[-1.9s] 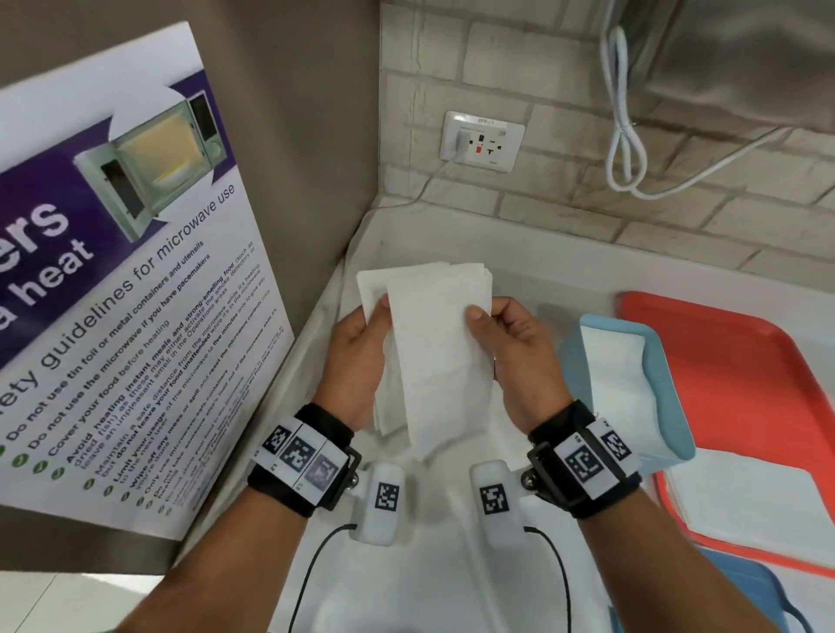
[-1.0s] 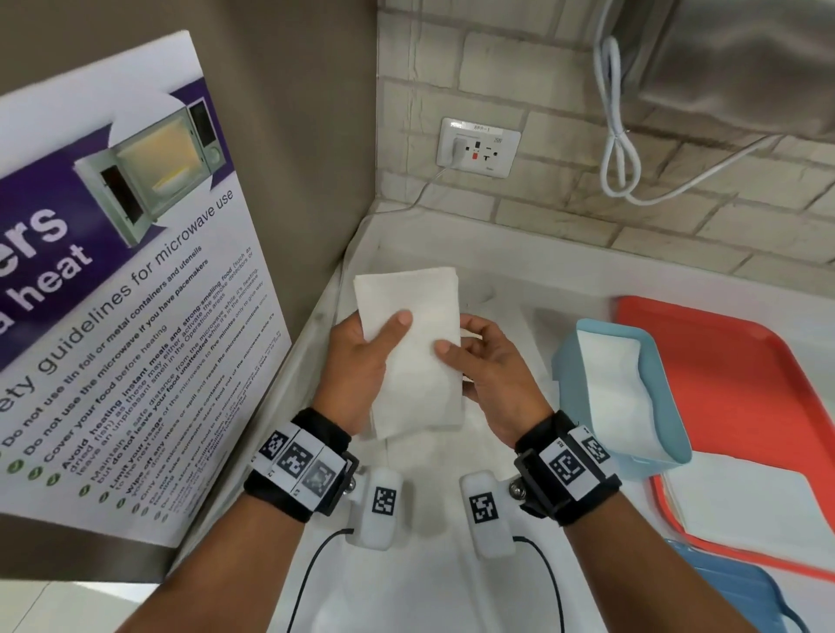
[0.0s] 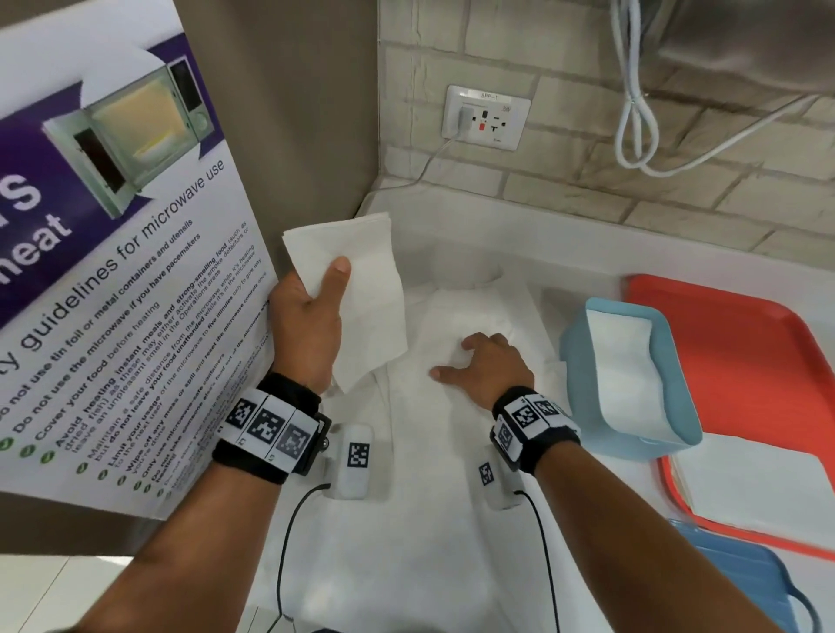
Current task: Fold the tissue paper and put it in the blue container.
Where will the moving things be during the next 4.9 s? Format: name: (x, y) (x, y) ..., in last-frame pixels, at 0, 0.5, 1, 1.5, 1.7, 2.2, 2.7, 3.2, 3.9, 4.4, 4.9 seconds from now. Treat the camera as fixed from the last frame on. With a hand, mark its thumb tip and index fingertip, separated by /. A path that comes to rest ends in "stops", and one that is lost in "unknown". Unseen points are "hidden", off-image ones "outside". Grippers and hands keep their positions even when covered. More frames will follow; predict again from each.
stack of folded white tissues: (357, 298) (357, 304) (382, 323) (417, 333) (420, 337) (387, 301) (366, 291) (369, 309) (365, 299) (405, 335) (399, 330)
white tissue sheet: (459, 337) (444, 357) (457, 285) (423, 328) hidden hidden hidden hidden hidden hidden hidden
white tissue sheet: hidden hidden hidden hidden hidden hidden (459, 321) (459, 321) (461, 309) (512, 198) (418, 308)
left hand: (339, 262)/(344, 252) (339, 271)/(349, 268) (369, 275)/(380, 278) (371, 270)/(403, 281) (358, 257)/(401, 276) (369, 256)/(376, 250) (348, 254)/(353, 249) (350, 270)/(355, 262) (349, 269)/(353, 262) (373, 293)/(386, 298) (382, 287)/(385, 280)
right hand: (428, 369)/(464, 342) (449, 341)/(453, 337) (477, 278)/(468, 232) (442, 329)/(454, 281) (441, 333)/(451, 284) (442, 364)/(467, 382) (471, 372)/(476, 353) (450, 341)/(495, 328) (497, 284)/(499, 284) (529, 189)/(536, 176) (482, 321)/(484, 319)

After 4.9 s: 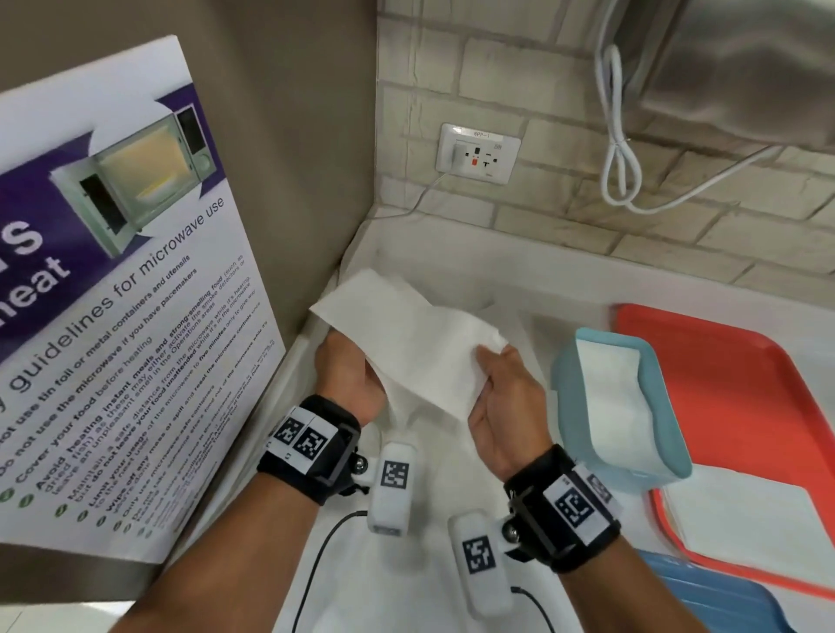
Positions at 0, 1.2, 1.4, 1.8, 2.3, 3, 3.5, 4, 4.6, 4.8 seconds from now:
stack of folded white tissues: (391, 359) (416, 352) (419, 356) (421, 347) (431, 349) (382, 316) (374, 318) (394, 325) (426, 358) (426, 353)
white tissue sheet: hidden hidden hidden hidden hidden hidden (466, 431) (448, 369) (431, 354) hidden
left hand: (375, 316)/(378, 309) (432, 313)/(417, 296) (422, 317)/(421, 299) (433, 324)/(423, 302) (458, 334)/(423, 296) (385, 309)/(368, 279) (371, 310)/(362, 289) (418, 327)/(404, 289) (397, 298)/(419, 300) (396, 296)/(424, 304)
right hand: (473, 352)/(476, 350) (439, 328)/(438, 316) (443, 325)/(439, 321) (454, 305)/(444, 306) (463, 292)/(453, 303) (470, 436)/(448, 412) (460, 407)/(470, 399) (463, 322)/(459, 324) (457, 317)/(465, 339) (451, 314)/(458, 337)

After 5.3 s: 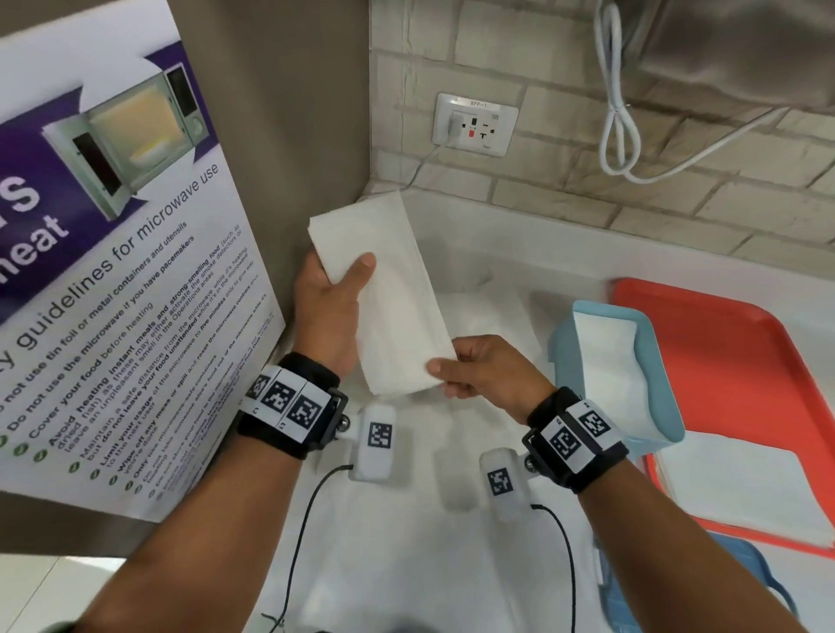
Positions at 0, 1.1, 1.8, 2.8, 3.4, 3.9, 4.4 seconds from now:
stack of folded white tissues: (385, 294) (354, 285) (397, 329) (412, 317) (410, 304) (436, 369) (451, 369)
white tissue sheet: hidden (451, 332) (439, 288) hidden hidden hidden hidden
left hand: (371, 261)/(357, 243) (343, 260)/(328, 240) (402, 304)/(398, 288) (403, 286)/(410, 275) (376, 280)/(367, 258) (394, 377)/(389, 352) (414, 351)/(412, 325)
right hand: (431, 366)/(431, 370) (428, 383)/(417, 361) (477, 254)/(477, 260) (434, 315)/(450, 327) (470, 351)/(475, 342) (489, 391)/(496, 377) (509, 381)/(509, 371)

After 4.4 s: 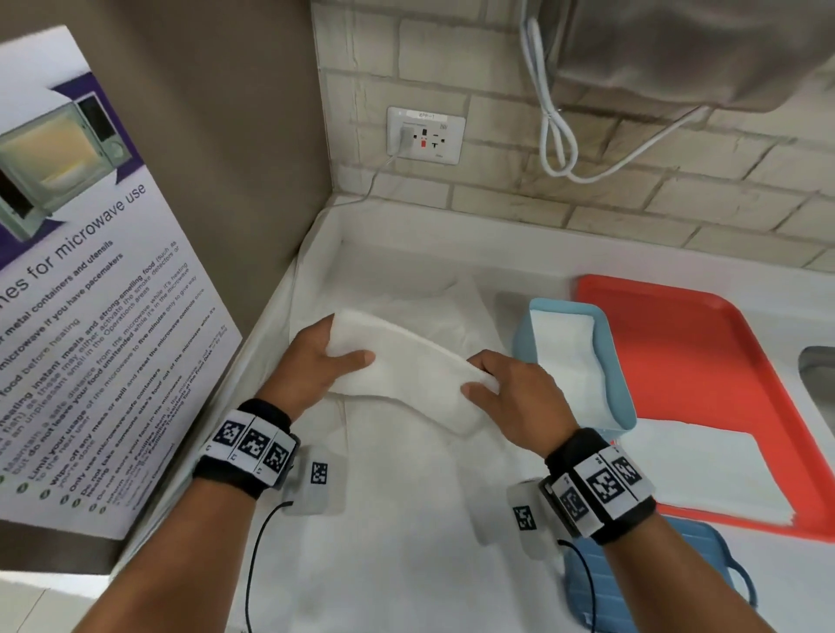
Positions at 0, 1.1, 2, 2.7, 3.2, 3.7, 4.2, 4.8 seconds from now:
stack of folded white tissues: (407, 371) (570, 364) (576, 364) (562, 363) stops
stack of folded white tissues: hidden hidden hidden hidden hidden hidden (353, 414) (319, 390)
left hand: (370, 356)/(368, 330) (564, 328)/(567, 298) (568, 388)/(572, 350) (425, 321)/(419, 320) (333, 394)/(333, 396) (340, 402)/(334, 399) (308, 352)/(351, 392) (315, 369)/(315, 350)
right hand: (463, 379)/(464, 369) (586, 399)/(607, 361) (543, 436)/(543, 423) (533, 395)/(534, 394) (360, 460)/(382, 404) (368, 407)/(403, 382) (353, 400)/(376, 343) (424, 381)/(445, 360)

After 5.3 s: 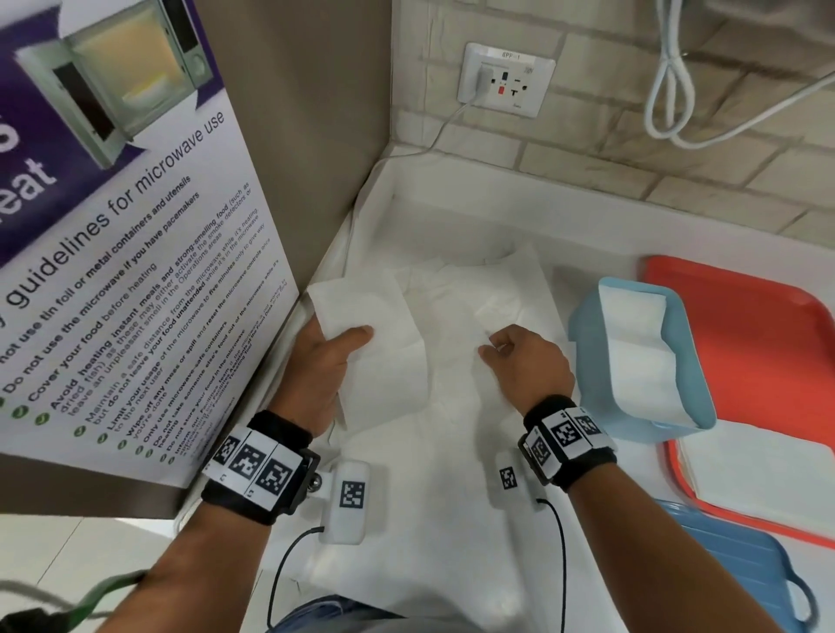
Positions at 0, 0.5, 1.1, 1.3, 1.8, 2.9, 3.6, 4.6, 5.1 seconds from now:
stack of folded white tissues: (374, 350) (385, 335) (401, 354) (414, 353) (383, 330) (361, 324) (394, 339) (392, 332) (362, 316)
white tissue sheet: (463, 346) (459, 361) (422, 345) hidden hidden hidden hidden hidden hidden
white tissue sheet: hidden hidden hidden hidden hidden (457, 333) (423, 334) hidden hidden
left hand: (367, 332)/(366, 307) (375, 313)/(383, 297) (389, 298)/(410, 300) (363, 284)/(410, 291) (368, 293)/(371, 281) (343, 283)/(346, 263) (403, 296)/(409, 298) (379, 284)/(382, 274) (347, 274)/(348, 263)
right hand: (485, 342)/(493, 343) (455, 336)/(458, 344) (434, 325)/(452, 310) (427, 333)/(447, 313) (421, 382)/(423, 375) (463, 291)/(480, 306) (444, 303)/(460, 311) (426, 376)/(441, 334) (444, 363)/(461, 347)

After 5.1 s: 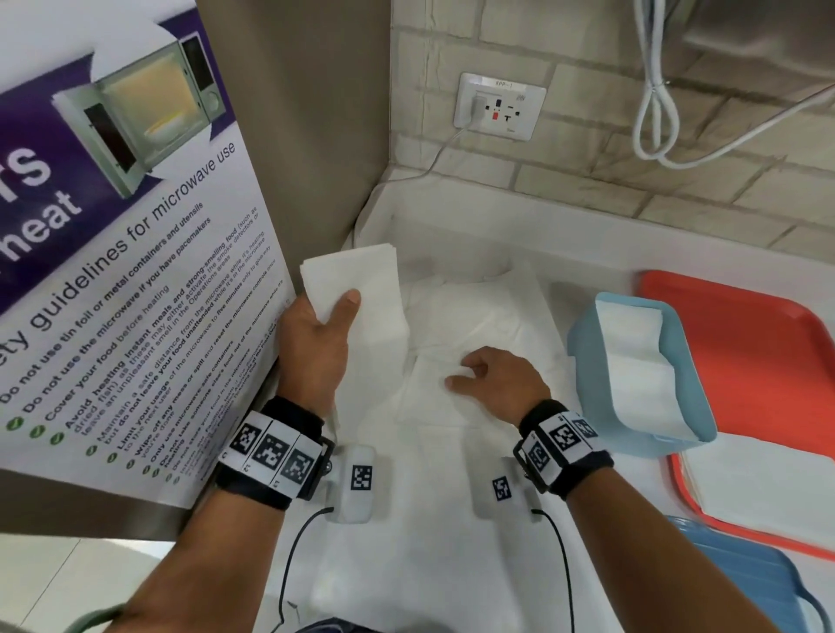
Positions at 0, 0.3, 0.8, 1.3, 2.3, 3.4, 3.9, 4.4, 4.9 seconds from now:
stack of folded white tissues: (364, 333) (362, 333) (376, 318) (430, 349) (412, 333) (384, 317) (383, 337) (384, 332) (371, 320)
white tissue sheet: (437, 388) (442, 386) (452, 344) (438, 332) hidden hidden hidden hidden hidden
white tissue sheet: hidden hidden hidden hidden hidden hidden (477, 311) (487, 286) (485, 346)
left hand: (350, 292)/(350, 281) (346, 293)/(348, 283) (371, 278)/(374, 267) (381, 277)/(413, 294) (395, 288)/(397, 270) (383, 298)/(360, 268) (380, 319)/(362, 285) (381, 311)/(368, 284) (368, 294)/(362, 281)
right hand: (445, 378)/(462, 363) (453, 375)/(467, 367) (468, 315)/(475, 307) (443, 283)/(454, 273) (424, 344)/(429, 332) (471, 369)/(476, 365) (454, 310)/(472, 343) (514, 265)/(513, 274) (513, 274)/(510, 288)

